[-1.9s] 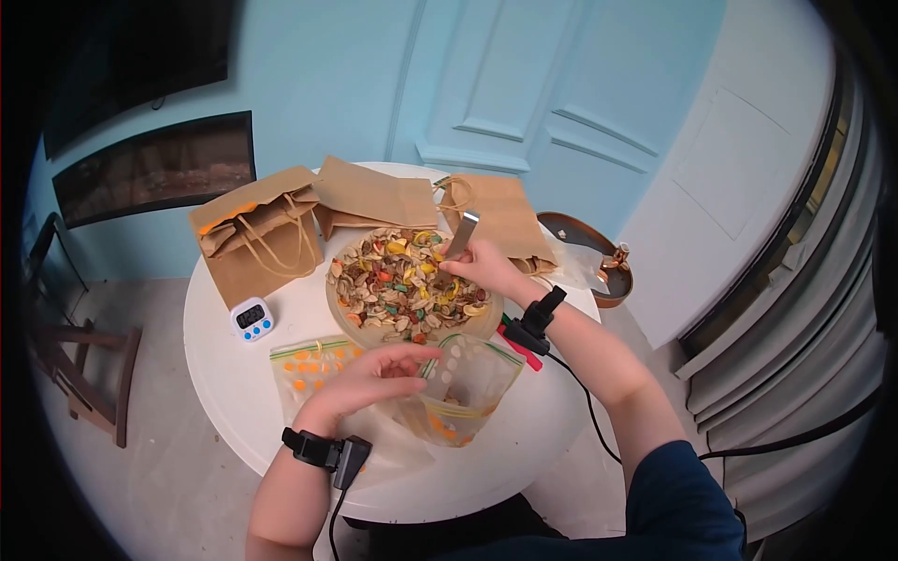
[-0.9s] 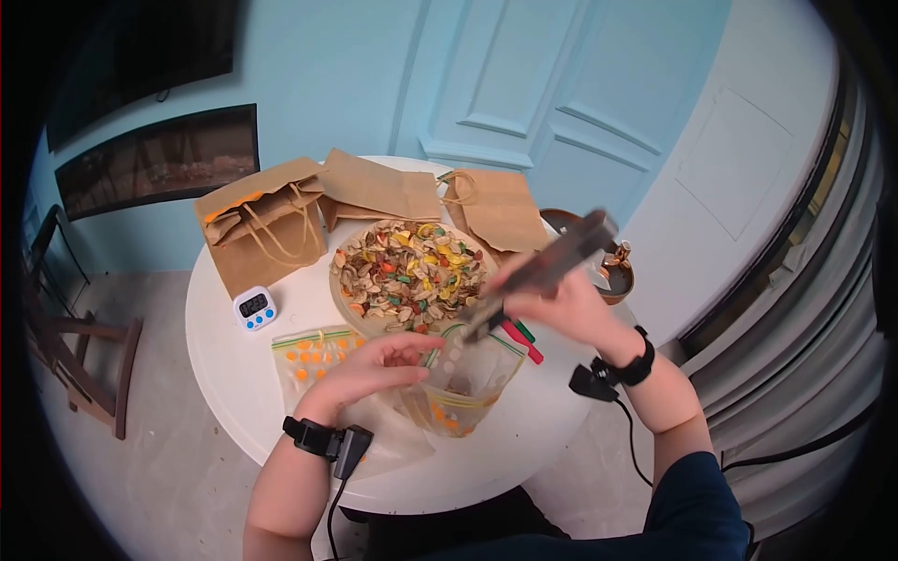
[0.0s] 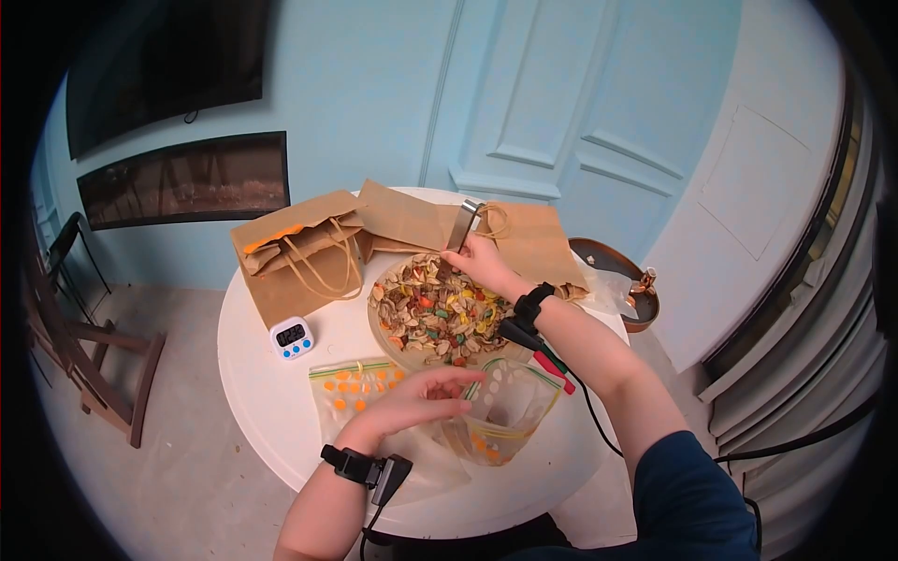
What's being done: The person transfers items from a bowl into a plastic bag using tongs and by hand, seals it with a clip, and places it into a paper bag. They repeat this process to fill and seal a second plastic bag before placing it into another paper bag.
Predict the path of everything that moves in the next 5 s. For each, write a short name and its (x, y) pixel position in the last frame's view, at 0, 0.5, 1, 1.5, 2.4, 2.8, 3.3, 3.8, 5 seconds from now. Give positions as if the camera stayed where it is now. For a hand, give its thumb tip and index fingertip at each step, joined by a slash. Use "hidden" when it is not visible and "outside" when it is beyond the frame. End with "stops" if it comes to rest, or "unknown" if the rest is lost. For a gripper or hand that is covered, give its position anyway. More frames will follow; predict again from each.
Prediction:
metal tongs: (462, 229) (583, 300) (623, 347) (598, 370) (646, 403) stops
clear zip bag with orange dots: (505, 411) (506, 414) (557, 441) (579, 465) (695, 433) (659, 447) (645, 466) (628, 476) (670, 542)
green bag clip: (553, 360) (553, 360) (553, 360) (553, 360) (553, 360) (553, 360) (553, 360) (568, 321) (615, 422)
left hand: (468, 410)/(484, 377) (470, 407)/(482, 375) (483, 440)/(501, 398) (458, 446)/(476, 428) (550, 331)/(543, 326) (522, 395)/(512, 373) (531, 432)/(535, 366) (507, 455)/(498, 392) (573, 411)/(540, 440)
right hand: (444, 255)/(449, 251) (556, 330)/(543, 320) (615, 348)/(615, 353) (584, 378)/(594, 381) (614, 367)/(610, 333) (597, 377)/(582, 367) (554, 346)/(558, 345) (570, 331)/(570, 335) (614, 433)/(599, 411)

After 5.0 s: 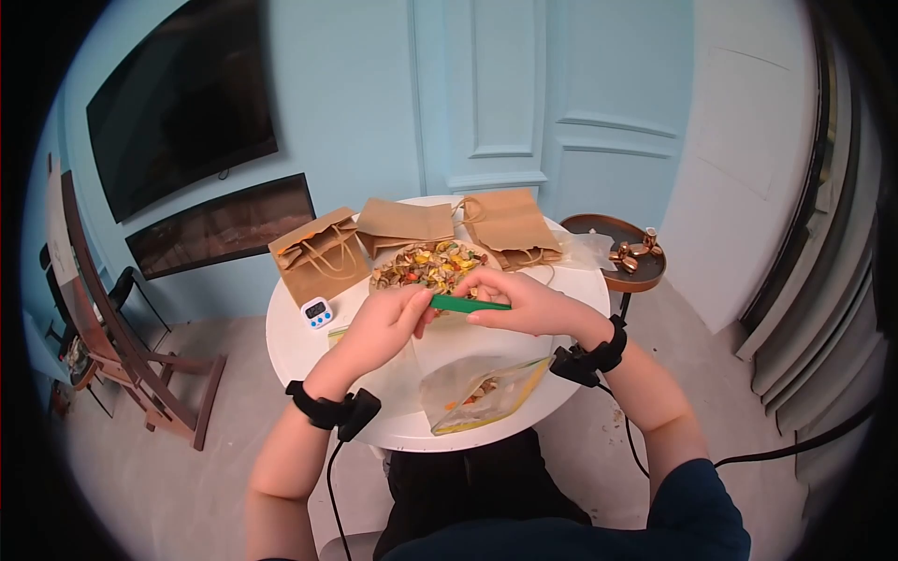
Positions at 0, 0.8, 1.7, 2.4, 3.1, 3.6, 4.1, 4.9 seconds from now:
clear zip bag with orange dots: (480, 391) (480, 391) (479, 355) (479, 347) stops
green bag clip: (467, 304) (547, 272) (553, 358) (486, 374) (470, 337) stops
left hand: (429, 293)/(423, 322) (430, 414)/(438, 367) (430, 348)/(430, 335) (443, 338)/(444, 329) (449, 351)/(442, 314) (440, 354)/(437, 339) (442, 339)/(442, 342) (439, 345)/(442, 343)
right hand: (474, 316)/(466, 303) (567, 269)/(564, 295) (568, 369)/(564, 361) (495, 377)/(489, 365) (472, 339)/(493, 322) (475, 344)/(493, 322) (473, 339)/(484, 301) (473, 346)/(475, 311)

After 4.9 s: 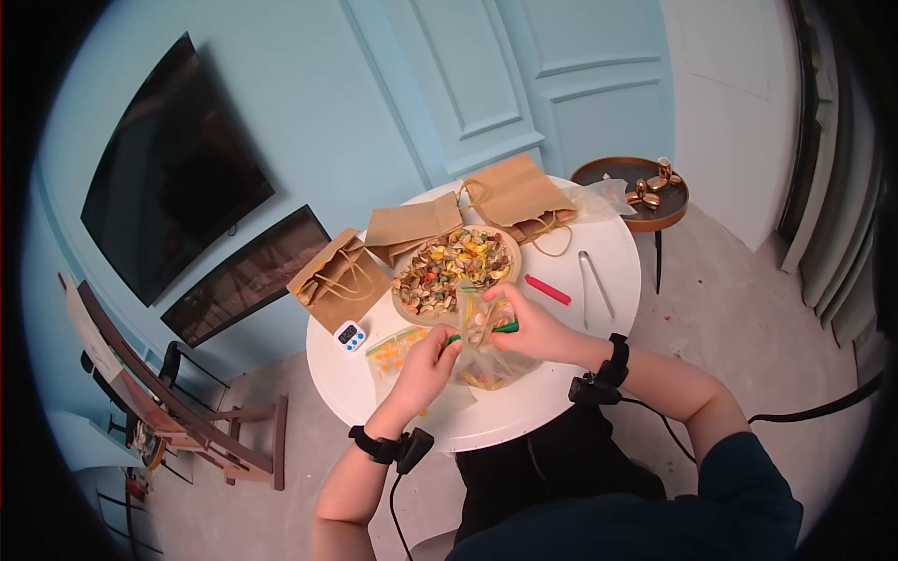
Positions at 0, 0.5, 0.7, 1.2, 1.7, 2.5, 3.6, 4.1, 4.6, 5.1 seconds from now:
clear zip bag with orange dots: (487, 344) (488, 350) (489, 354) (490, 338) (488, 331) (501, 334) (627, 158) (474, 115) (454, 341) (461, 350)
green bag clip: (484, 332) (487, 335) (487, 336) (483, 328) (479, 318) (491, 325) (647, 140) (463, 27) (419, 281) hidden
brown paper bag with handles: (518, 198) (518, 198) (518, 198) (518, 198) (518, 198) (518, 198) (522, 142) (478, 239) (472, 385) (423, 365)
left hand: (460, 344)/(464, 340) (451, 348)/(462, 345) (456, 352)/(460, 352) (454, 348)/(461, 332) (457, 337)/(455, 333) (465, 333)/(470, 327) (479, 134)/(482, 120) (449, 185)/(444, 124) (341, 312)/(380, 242) (337, 290)/(372, 249)
right hand: (492, 338)/(487, 301) (497, 340)/(484, 304) (497, 342)/(482, 305) (492, 323)/(484, 290) (491, 317)/(489, 283) (518, 331)/(509, 297) (656, 150)/(661, 140) (504, 28)/(488, 9) (442, 298)/(425, 290) (471, 314)/(460, 312)

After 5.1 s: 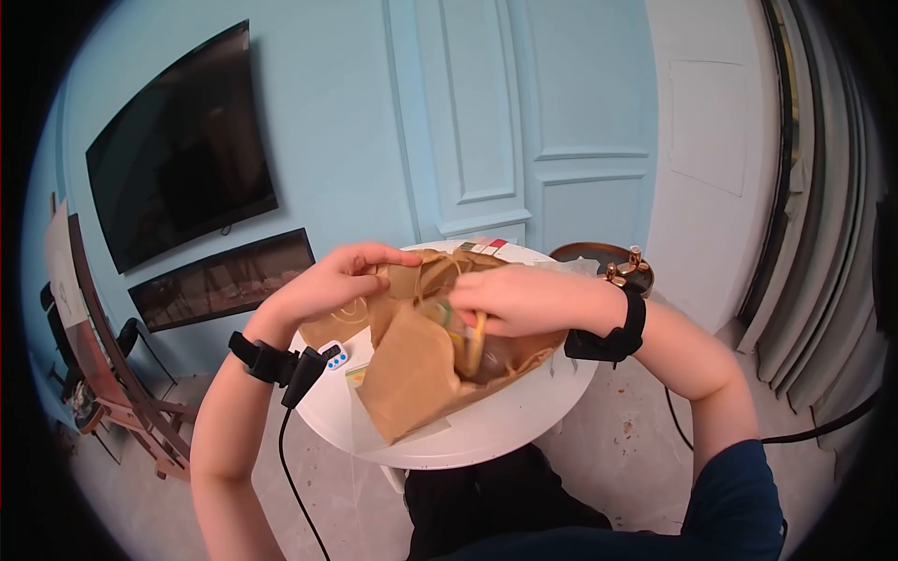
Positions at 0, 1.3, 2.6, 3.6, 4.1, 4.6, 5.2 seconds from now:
clear zip bag with orange dots: (369, 418) (369, 418) (369, 418) (369, 418) (369, 418) (369, 418) (393, 404)
brown paper bag with handles: (435, 362) (459, 372) (451, 377) (466, 385) (531, 211) (516, 248) (517, 248)
left hand: (386, 286)/(418, 262) (386, 314)/(396, 291) (388, 331)/(372, 271) (402, 349)/(411, 337) (357, 374)/(378, 374) (347, 406)/(358, 401) (371, 375)/(371, 364)
right hand: (485, 322)/(477, 318) (502, 328)/(500, 294) (510, 337)/(503, 324) (520, 350)/(506, 333) (553, 196)/(560, 222) (521, 238)/(529, 247) (498, 322)/(492, 313)

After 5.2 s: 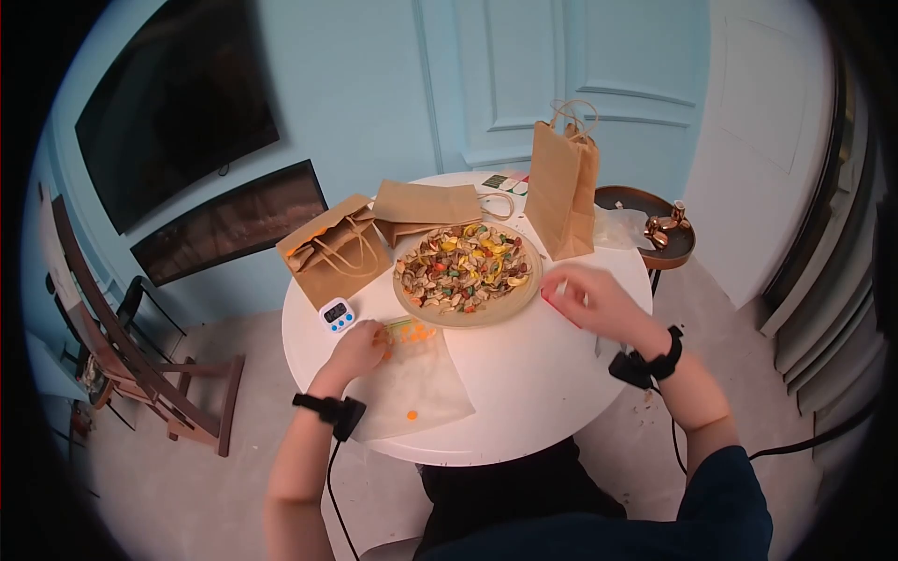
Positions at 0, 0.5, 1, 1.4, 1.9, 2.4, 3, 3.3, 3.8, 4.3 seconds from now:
clear zip bag with orange dots: (410, 376) (429, 384) (480, 404) (532, 364) (484, 347) (515, 399) (491, 374) (486, 368) (508, 359) (498, 365)
left hand: (384, 345)/(384, 330) (371, 344)/(367, 340) (402, 345)/(392, 344) (445, 352)/(446, 342) (451, 380)/(452, 365) (481, 434)/(471, 428) (487, 407)/(474, 395) (458, 381)/(463, 366) (477, 390)/(487, 377) (489, 379)/(492, 357)
right hand: (555, 301)/(547, 288) (579, 387)/(569, 383) (565, 370)/(550, 356) (538, 333)/(518, 315) (496, 374)/(495, 362) (506, 422)/(481, 379) (499, 407)/(503, 396) (510, 394)/(509, 390) (509, 355)/(499, 351) (507, 368)/(483, 347)

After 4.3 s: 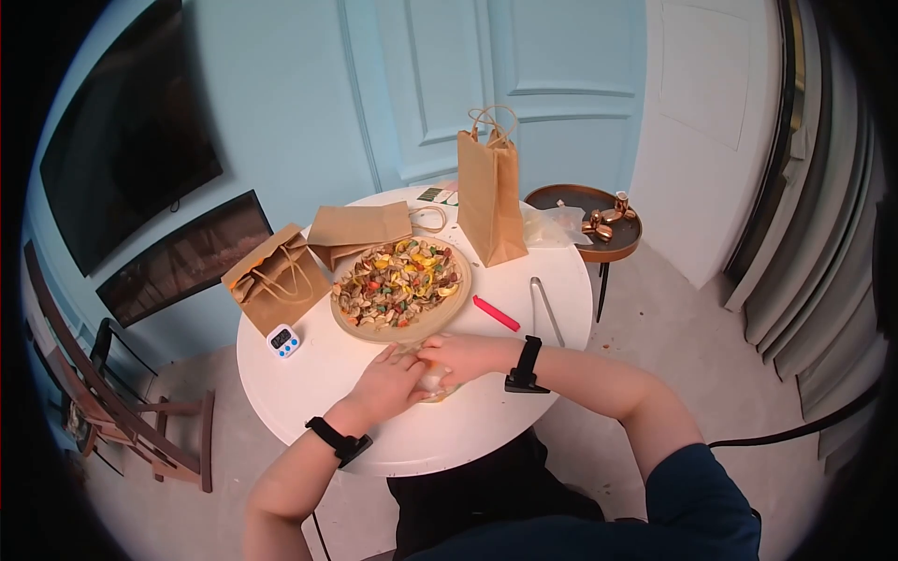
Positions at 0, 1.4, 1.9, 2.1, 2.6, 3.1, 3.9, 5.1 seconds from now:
left hand: (425, 390)/(425, 368) (313, 318)/(320, 319) (318, 319)/(326, 320) (320, 320)/(332, 320) (320, 320)/(335, 320) (339, 322)/(347, 321) (379, 297)/(371, 296) (404, 273)/(399, 274)
right hand: (444, 377)/(418, 360) (453, 293)/(448, 288) (428, 346)/(429, 339) (416, 308)/(412, 302) (409, 303)/(405, 298) (413, 283)/(401, 265) (474, 261)/(460, 263) (470, 262)/(455, 266)

